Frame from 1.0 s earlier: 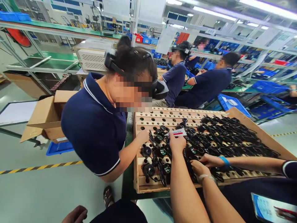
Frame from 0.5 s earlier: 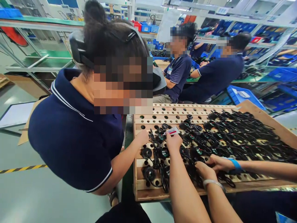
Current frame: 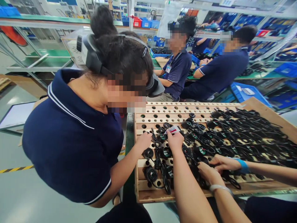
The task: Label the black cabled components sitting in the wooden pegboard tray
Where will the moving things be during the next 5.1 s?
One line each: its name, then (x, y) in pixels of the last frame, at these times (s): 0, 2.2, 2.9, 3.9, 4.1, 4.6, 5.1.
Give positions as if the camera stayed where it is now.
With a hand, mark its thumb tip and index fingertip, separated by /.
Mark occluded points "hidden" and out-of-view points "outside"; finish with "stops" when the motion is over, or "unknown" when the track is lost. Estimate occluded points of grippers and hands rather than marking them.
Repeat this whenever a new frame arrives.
white glue tube with red stripe: (173, 130) (166, 133) (162, 130) (170, 132) (168, 132) (164, 136) (171, 135)
right hand: (168, 131)/(169, 136) (163, 132)/(163, 134) (161, 133)/(162, 133) (164, 133)/(167, 138) (164, 133)/(165, 136) (164, 136)/(163, 138) (168, 134)/(167, 135)

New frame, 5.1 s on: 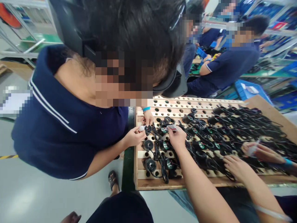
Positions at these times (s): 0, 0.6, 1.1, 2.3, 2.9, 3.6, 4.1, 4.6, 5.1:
white glue tube with red stripe: (172, 128) (172, 128) (207, 130) (189, 125) (190, 124) (187, 125) (184, 125) (182, 125) (190, 127)
left hand: (140, 127)/(142, 127) (136, 123)/(142, 125) (137, 131)/(142, 131) (172, 140)/(172, 138) (173, 122)/(174, 127) unknown
right hand: (169, 127)/(168, 128) (168, 128)/(168, 129) (197, 126)/(195, 129) (186, 126)/(186, 128) (185, 124)/(185, 128) (183, 125)/(183, 129) (183, 126)/(183, 129) (181, 126)/(181, 128) (186, 127)/(185, 129)

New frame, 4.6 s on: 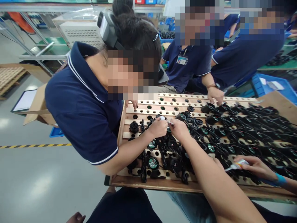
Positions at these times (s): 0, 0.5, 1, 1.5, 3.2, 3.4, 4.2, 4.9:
white glue tube with red stripe: (171, 123) (180, 125) (175, 126) (175, 126) (206, 130) (204, 129) (196, 126) (195, 127)
left hand: (163, 117)/(162, 122) (161, 127)/(157, 129) (156, 134)/(153, 133) (157, 133)/(153, 133) unknown
right hand: (170, 124)/(170, 126) (175, 125)/(175, 128) (172, 125)/(172, 128) (174, 127)/(173, 130) (198, 128)/(198, 129) unknown

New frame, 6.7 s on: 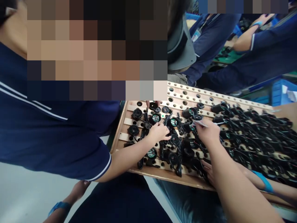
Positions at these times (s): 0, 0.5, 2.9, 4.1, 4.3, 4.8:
white glue tube with red stripe: (200, 123) (208, 126) (217, 128) (198, 130) (204, 131) (206, 130)
right hand: (196, 123)/(197, 126) (202, 124)/(202, 126) (210, 124)/(209, 126) (199, 130)/(196, 129) (204, 129)/(200, 131) (203, 128)/(201, 129)

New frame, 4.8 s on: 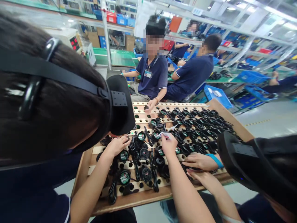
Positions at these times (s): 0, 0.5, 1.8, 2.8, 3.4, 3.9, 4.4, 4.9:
white glue tube with red stripe: (165, 135) (167, 133) (177, 133) (183, 135) (177, 135) (178, 135) stops
left hand: (123, 142)/(129, 141) (122, 143)/(128, 143) (117, 148)/(116, 150) (130, 151)/(135, 151) (120, 144)/(127, 145) (118, 144)/(126, 146) (117, 146)/(126, 147) (116, 145)/(126, 149)
right hand: (162, 135)/(162, 136) (164, 132)/(164, 134) (175, 132)/(175, 135) (179, 134)/(180, 136) (176, 134)/(175, 138) (177, 134)/(176, 138) (178, 134)/(177, 137) (179, 133)/(177, 135)

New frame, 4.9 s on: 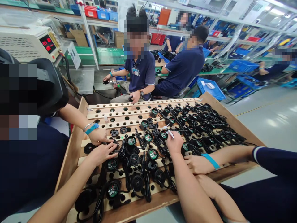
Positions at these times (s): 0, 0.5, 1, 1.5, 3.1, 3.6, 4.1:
white glue tube with red stripe: (171, 134) (170, 131) (173, 126) (152, 119) (147, 120) stops
left hand: (104, 152)/(116, 155) (108, 154)/(118, 156) (99, 156)/(107, 152) (87, 153)/(92, 150) unknown
right hand: (170, 132)/(168, 134) (169, 131)/(169, 134) (166, 123)/(166, 126) (149, 119)/(151, 121) (146, 119)/(148, 122) stops

